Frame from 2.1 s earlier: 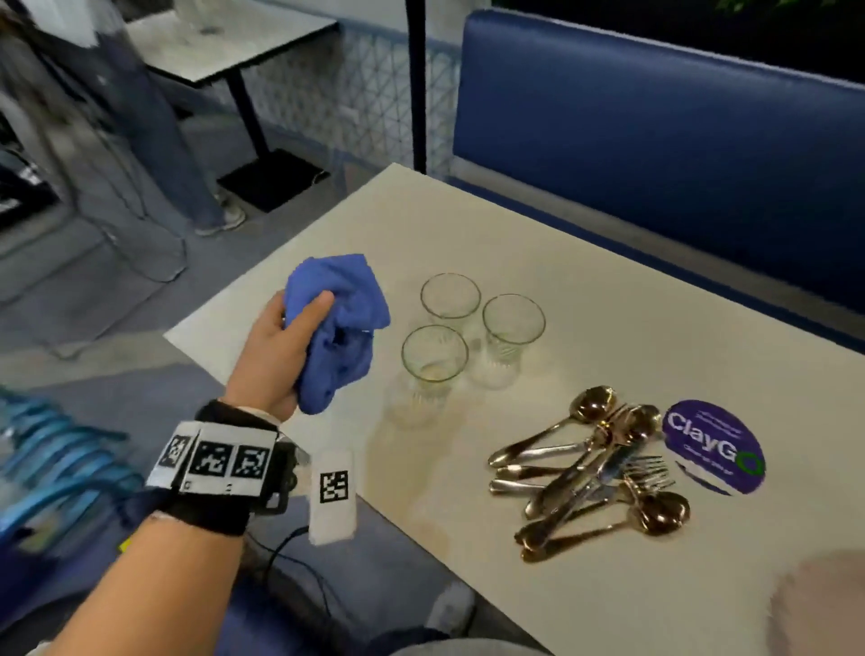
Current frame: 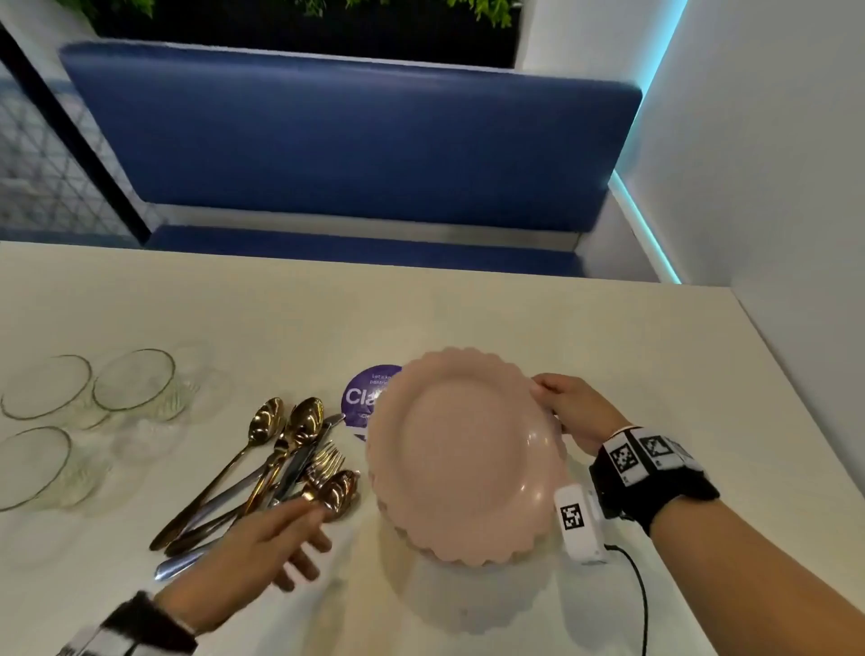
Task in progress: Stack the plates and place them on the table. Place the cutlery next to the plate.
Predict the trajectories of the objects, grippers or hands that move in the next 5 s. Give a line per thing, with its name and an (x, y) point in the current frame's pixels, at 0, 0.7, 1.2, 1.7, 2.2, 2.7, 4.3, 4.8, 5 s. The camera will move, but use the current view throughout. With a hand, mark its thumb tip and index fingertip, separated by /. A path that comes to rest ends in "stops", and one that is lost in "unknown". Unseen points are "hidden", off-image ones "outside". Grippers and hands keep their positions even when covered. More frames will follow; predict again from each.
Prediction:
pink scalloped plate: (466, 453) (372, 297) (366, 304) (361, 310) (334, 305) stops
pink scalloped plate: hidden (277, 324) (233, 269) (273, 282) (373, 287) (536, 295) (565, 311) stops
pink scalloped plate: hidden hidden hidden hidden hidden (405, 296) hidden (470, 554) (470, 554)
left hand: (333, 511)/(338, 524) (198, 292)/(236, 303) (135, 278)/(155, 282) (176, 277)/(199, 296) (288, 266)/(301, 274) (334, 277)/(344, 289) unknown
right hand: (528, 385)/(515, 396) (446, 283)/(444, 278) unknown

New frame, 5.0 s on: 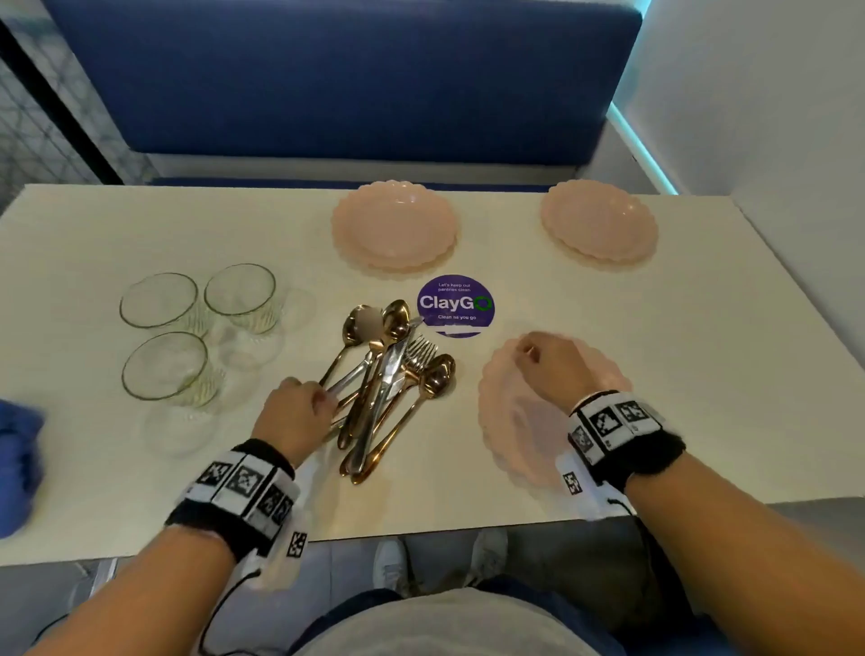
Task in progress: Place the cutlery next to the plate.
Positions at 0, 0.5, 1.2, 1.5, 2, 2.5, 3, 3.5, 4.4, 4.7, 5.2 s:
bunch of cutlery: (383, 383) (383, 369) (386, 362) (392, 344) (439, 317) (467, 307) (493, 323) (508, 330) (560, 349) (561, 342) (574, 347)
silver table knife: hidden hidden hidden hidden (473, 303) (675, 317) (631, 371) (651, 406) hidden hidden (655, 406)
left hand: (335, 393)/(326, 402) (368, 372)/(359, 395) (398, 367)/(398, 379) (418, 331)/(428, 353) (459, 307)/(475, 312) (497, 301)/(502, 307) (529, 316)/(535, 325) (545, 326)/(551, 338) (597, 349)/(616, 349) (596, 319)/(611, 327) (600, 356)/(614, 356)
right hand: (519, 353)/(519, 357) (346, 419)/(371, 405) (402, 394)/(415, 370) (397, 377)/(408, 349) (471, 315)/(463, 315) (683, 298)/(675, 305) (639, 376)/(634, 371) (666, 435)/(660, 420) (590, 360)/(588, 349) (588, 359)/(594, 351) (674, 314)/(668, 309)

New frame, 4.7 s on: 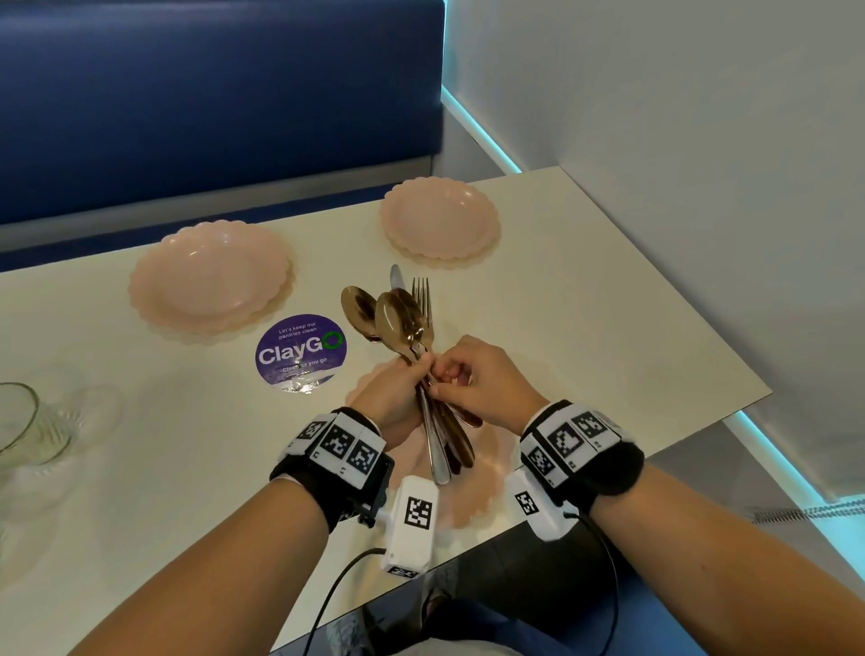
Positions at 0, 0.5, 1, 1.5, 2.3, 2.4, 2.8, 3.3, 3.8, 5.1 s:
bunch of cutlery: (415, 365) (431, 364) (391, 358) (386, 364) (323, 382) (298, 390) (207, 438) (144, 464) (161, 468) (218, 325)
gold spoon: hidden (469, 285) (531, 376) (533, 384) (542, 379) stops
gold fork: hidden hidden hidden hidden (282, 354) (255, 365) (267, 379) (299, 463) (318, 467) (325, 464)
left hand: (425, 343)/(445, 346) (443, 379)/(454, 376) (404, 359)/(415, 357) (398, 368)/(409, 366) (337, 385)/(351, 379) (313, 393)/(326, 388) (227, 461)/(232, 454) (163, 473)/(169, 470) (182, 480)/(187, 477) (224, 320)/(239, 321)
right hand: (428, 388)/(434, 376) (501, 316)/(495, 313) (557, 404)/(557, 401) (559, 415)/(555, 409) (346, 409)/(349, 395) (323, 415)/(330, 401) (284, 409)/(287, 409) (305, 514)/(311, 515) (324, 515)/(329, 504) (222, 366)/(245, 358)

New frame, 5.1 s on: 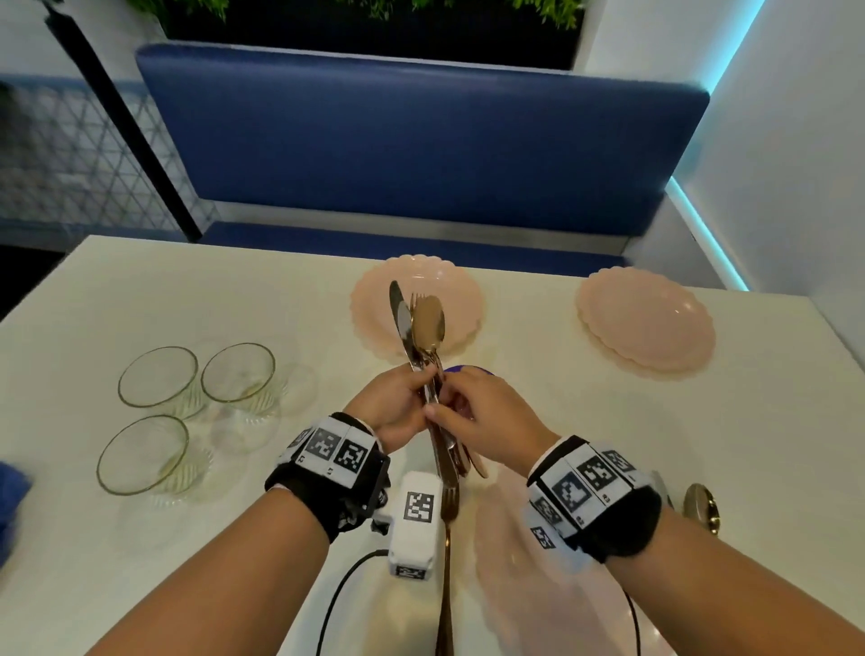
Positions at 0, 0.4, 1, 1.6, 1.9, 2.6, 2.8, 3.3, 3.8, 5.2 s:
bunch of cutlery: (430, 368) (384, 360) (255, 295) (231, 235) (234, 229) (242, 238) (243, 239) (243, 238) (241, 233) (210, 228)
silver table knife: hidden (339, 328) (323, 241) (318, 288) (321, 309) (332, 325) (333, 325) (280, 288) stops
gold spoon: hidden hidden hidden hidden hidden hidden hidden hidden (252, 263) (313, 294)
left hand: (434, 365)/(450, 373) (396, 352)/(417, 349) (269, 293)/(268, 284) (237, 229)/(249, 222) (238, 224)/(253, 218) (247, 232)/(261, 227) (247, 234)/(261, 228) (254, 239)/(271, 228) (246, 236)/(262, 230) (215, 233)/(228, 224)
right hand: (422, 409)/(441, 408) (398, 369)/(398, 378) (333, 273)/(308, 256) (319, 256)/(333, 261) (325, 278)/(338, 272) (334, 293)/(338, 275) (332, 278)/(341, 271) (257, 233)/(249, 231) (281, 242)/(286, 244) (319, 283)/(326, 291)

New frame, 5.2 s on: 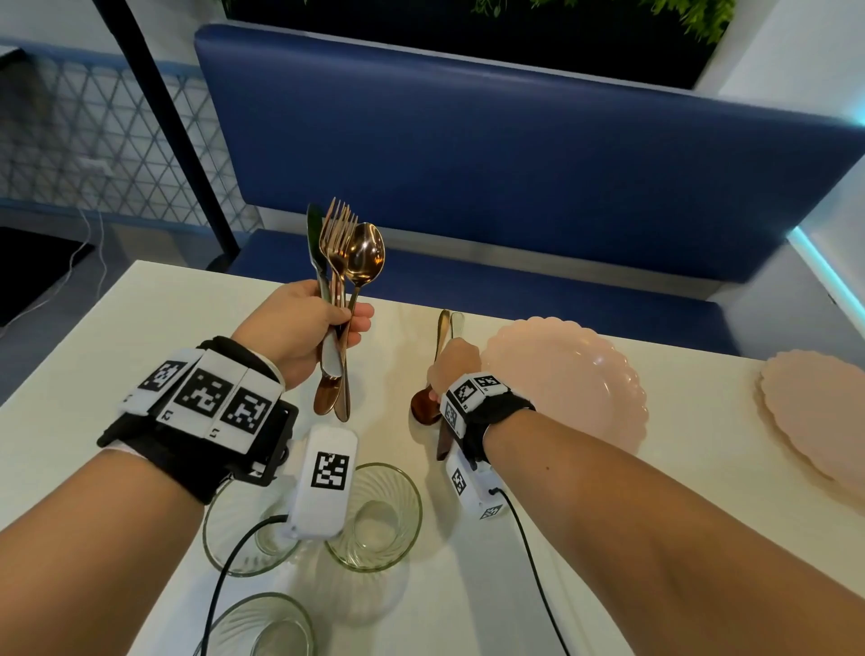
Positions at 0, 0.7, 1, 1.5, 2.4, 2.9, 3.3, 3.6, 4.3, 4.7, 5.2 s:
bunch of cutlery: (338, 300) (357, 308) (448, 325) (687, 408) (589, 368) (601, 375) (624, 382) (675, 395) (682, 380) (699, 376) (698, 374)
gold spoon: (435, 372) (452, 375) stops
gold fork: hidden hidden hidden hidden (703, 414) (657, 408) (666, 422) stops
silver table knife: hidden hidden hidden hidden (729, 364) (717, 370) (756, 377) outside (864, 449) (837, 424) (845, 436)
left hand: (346, 308)/(361, 293) (361, 314)/(382, 304) (460, 340)/(477, 331) (700, 435)/(701, 407) (591, 386)/(590, 369) (599, 389)/(611, 386) (628, 393)/(630, 380) (682, 416)/(673, 393) (678, 392)/(665, 370) (690, 390)/(677, 363) (691, 385)/(679, 361)
right hand: (435, 352)/(441, 361) (442, 317)/(446, 330) (462, 310)/(445, 300) (696, 406)/(676, 399) (696, 410)/(689, 414) (635, 400)/(662, 416) (707, 357)/(699, 367) (683, 398)/(659, 386) (734, 401)/(740, 407) (746, 396)/(736, 386) (754, 396)/(745, 373)

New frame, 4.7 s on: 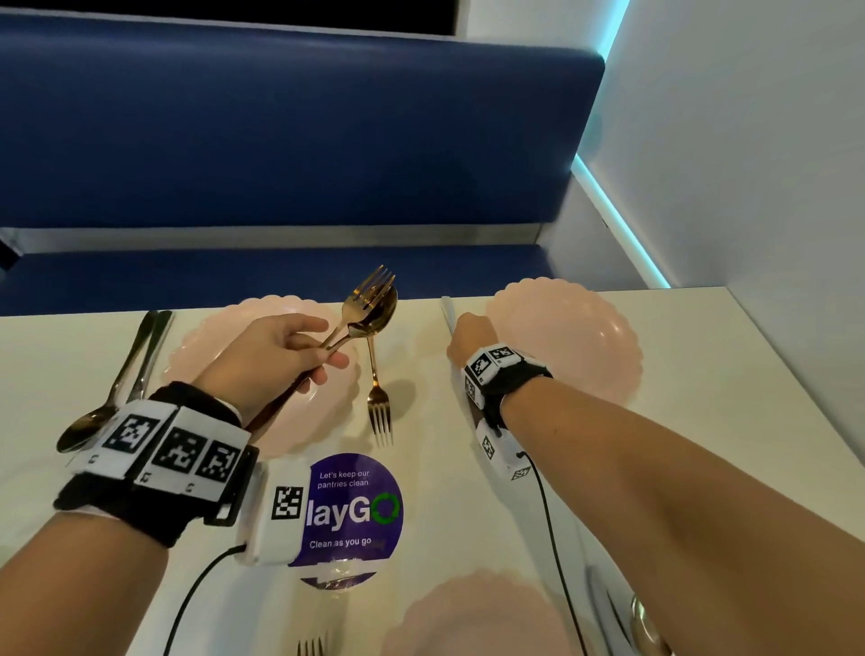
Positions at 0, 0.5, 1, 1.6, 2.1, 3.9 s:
bunch of cutlery: (345, 331) (350, 328) (368, 339) hidden hidden hidden
silver table knife: (458, 352) (465, 362) (471, 388) stops
gold spoon: (376, 314) (381, 310) (394, 322) (422, 339) (441, 362) (445, 362)
gold fork: (349, 317) (354, 313) (373, 324) (363, 284) (311, 317) hidden
left hand: (323, 349)/(328, 322) (332, 342)/(337, 319) (356, 351)/(344, 328) (356, 301)/(346, 276) (313, 324)/(317, 316) unknown
right hand: (459, 336)/(462, 328) (466, 334)/(467, 313) (442, 278)/(439, 279) (428, 337)/(431, 336) (436, 355)/(452, 361) unknown

